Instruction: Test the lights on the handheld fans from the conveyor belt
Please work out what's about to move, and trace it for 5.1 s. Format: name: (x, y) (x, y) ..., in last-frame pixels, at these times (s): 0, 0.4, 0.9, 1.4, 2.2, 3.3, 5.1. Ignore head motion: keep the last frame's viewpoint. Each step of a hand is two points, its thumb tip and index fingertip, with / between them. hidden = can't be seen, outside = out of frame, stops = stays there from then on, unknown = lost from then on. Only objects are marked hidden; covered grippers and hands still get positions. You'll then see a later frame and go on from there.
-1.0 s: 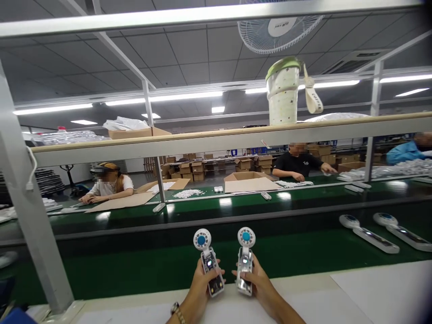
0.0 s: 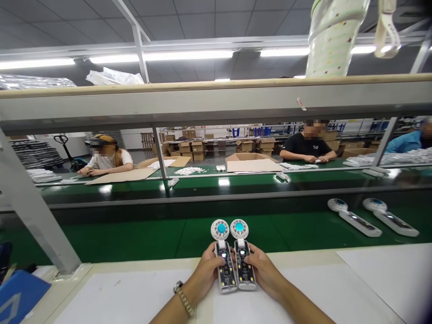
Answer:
white handheld fan with blue hub: (224, 256) (233, 256) (249, 259) (254, 261) (245, 260) (240, 261) (176, 240)
white handheld fan with blue hub: (243, 255) (256, 255) (269, 256) (269, 256) (266, 256) (262, 257) hidden
left hand: (227, 263)/(227, 245) (226, 263)/(227, 244) (230, 262)/(230, 246) (230, 263)/(231, 246) (228, 265)/(229, 246) (228, 271)/(227, 246) (191, 236)/(182, 221)

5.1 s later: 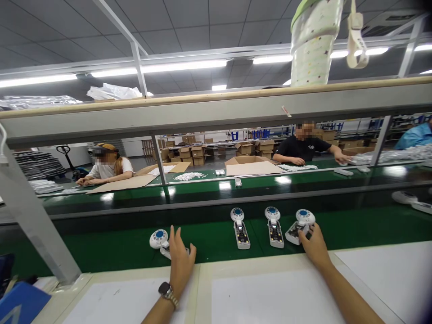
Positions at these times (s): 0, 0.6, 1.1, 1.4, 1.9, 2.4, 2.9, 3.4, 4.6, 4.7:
white handheld fan with blue hub: (169, 247) (27, 263) stops
white handheld fan with blue hub: (240, 229) (240, 229) (240, 229) (240, 229) (200, 232) (197, 230) (185, 232) (178, 232) (216, 263) (214, 263)
white handheld fan with blue hub: (274, 227) (261, 226) (273, 216) (287, 217) (298, 228) (282, 225) (288, 226) (287, 231) (246, 251) (246, 252)
left hand: (190, 242)/(181, 227) (198, 251)/(201, 238) (201, 246)/(201, 240) (202, 246)/(201, 239) (200, 244)/(193, 235) (195, 241)/(190, 233) (179, 237)/(170, 237) (184, 237)/(179, 231) (216, 262)/(215, 248) (216, 263)/(215, 248)

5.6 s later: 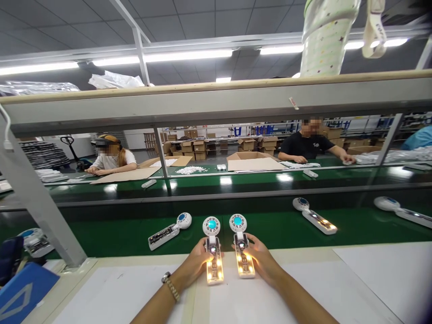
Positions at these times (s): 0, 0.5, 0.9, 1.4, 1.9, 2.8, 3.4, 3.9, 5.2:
white handheld fan with blue hub: (213, 250) (216, 251) (213, 250) (214, 249) (215, 250) (214, 250) (202, 265) hidden (111, 240)
white handheld fan with blue hub: (242, 246) (245, 246) (244, 246) (243, 246) (244, 246) (242, 246) (259, 255) (262, 225) (201, 232)
left hand: (217, 255)/(216, 242) (216, 256)/(216, 242) (214, 254)/(212, 238) (214, 258)/(213, 239) (215, 258)/(214, 240) (216, 259)/(216, 240) (204, 231)/(218, 247) unknown
right hand: (243, 247)/(242, 236) (242, 248)/(243, 235) (243, 248)/(243, 235) (243, 251)/(243, 233) (242, 252)/(242, 233) (242, 253)/(240, 234) (267, 223)/(253, 239) (265, 229)/(268, 223) (252, 253)/(245, 259)

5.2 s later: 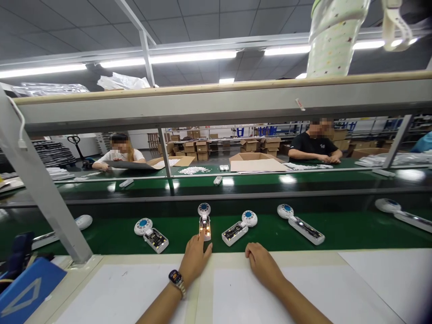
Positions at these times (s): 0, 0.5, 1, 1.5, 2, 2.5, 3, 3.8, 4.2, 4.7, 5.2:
white handheld fan with blue hub: (205, 221) (197, 226) (221, 233) (241, 244) (243, 244) (242, 245) (244, 245) (244, 245) (243, 249) (238, 256) (241, 256)
left hand: (210, 244)/(206, 229) (200, 236)/(196, 237) (217, 246)/(215, 237) (234, 261)/(231, 243) (234, 265)/(233, 245) (233, 268)/(234, 245) (235, 266)/(234, 244) (235, 267)/(234, 244) (226, 258)/(228, 243) (232, 266)/(233, 237) (232, 265)/(232, 236)
right hand: (255, 254)/(248, 260) (250, 256)/(241, 253) (233, 254)/(231, 242) (235, 247)/(239, 243) (234, 248)/(239, 244) (234, 250)/(239, 244) (234, 250)/(239, 243) (234, 254)/(240, 242) (231, 260)/(236, 243) (226, 270)/(226, 244) (226, 271)/(226, 241)

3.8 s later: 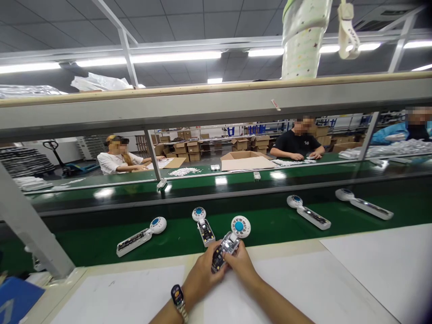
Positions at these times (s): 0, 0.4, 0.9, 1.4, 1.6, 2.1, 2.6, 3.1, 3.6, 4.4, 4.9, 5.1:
white handheld fan with blue hub: (230, 243) (228, 246) (221, 253) (222, 253) (225, 254) (240, 221) (208, 231) stops
white handheld fan with blue hub: (204, 227) (204, 227) (204, 227) (204, 227) (204, 227) (158, 228) (159, 229) (165, 227) (176, 227) (203, 253) stops
white handheld fan with blue hub: (308, 212) (308, 212) (308, 212) (308, 212) (308, 212) (308, 212) (252, 220) (240, 219) (254, 217) (227, 256) stops
left hand: (225, 265)/(224, 242) (216, 257)/(218, 242) (221, 264)/(221, 236) (221, 263)/(220, 235) (204, 244)/(201, 224) (162, 235)/(148, 231) (166, 237)/(157, 232) (162, 232)/(160, 232) (174, 238)/(180, 224) (214, 249)/(209, 238) (213, 260)/(211, 241) (213, 261)/(213, 241)
right hand: (224, 253)/(230, 240) (221, 258)/(226, 242) (215, 269)/(216, 243) (215, 270)/(215, 241) (221, 259)/(218, 245) (240, 230)/(245, 224) (260, 227)/(264, 221) (252, 224)/(251, 231) (243, 232)/(247, 221) (231, 248)/(232, 238) (231, 255)/(229, 242) (231, 255)/(229, 241)

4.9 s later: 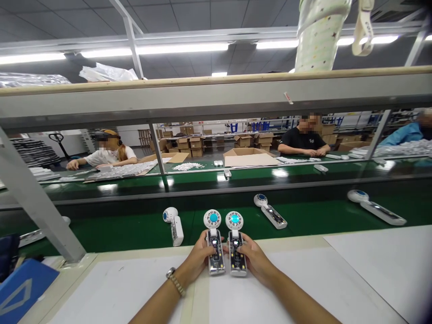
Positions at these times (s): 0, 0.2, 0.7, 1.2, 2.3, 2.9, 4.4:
white handheld fan with blue hub: (214, 242) (215, 242) (216, 242) (217, 245) (217, 245) (218, 245) (210, 232)
white handheld fan with blue hub: (236, 244) (236, 244) (236, 243) (235, 244) (236, 243) (236, 244) (239, 228)
left hand: (218, 250)/(216, 232) (219, 252)/(218, 232) (220, 249)/(219, 234) (223, 251)/(222, 234) (221, 256)/(220, 234) (222, 256)/(220, 234) (216, 224)/(213, 223)
right hand: (236, 247)/(233, 234) (236, 246)/(233, 234) (235, 247)/(233, 234) (235, 248)/(232, 233) (236, 254)/(234, 233) (236, 253)/(234, 232) (235, 220)/(234, 222)

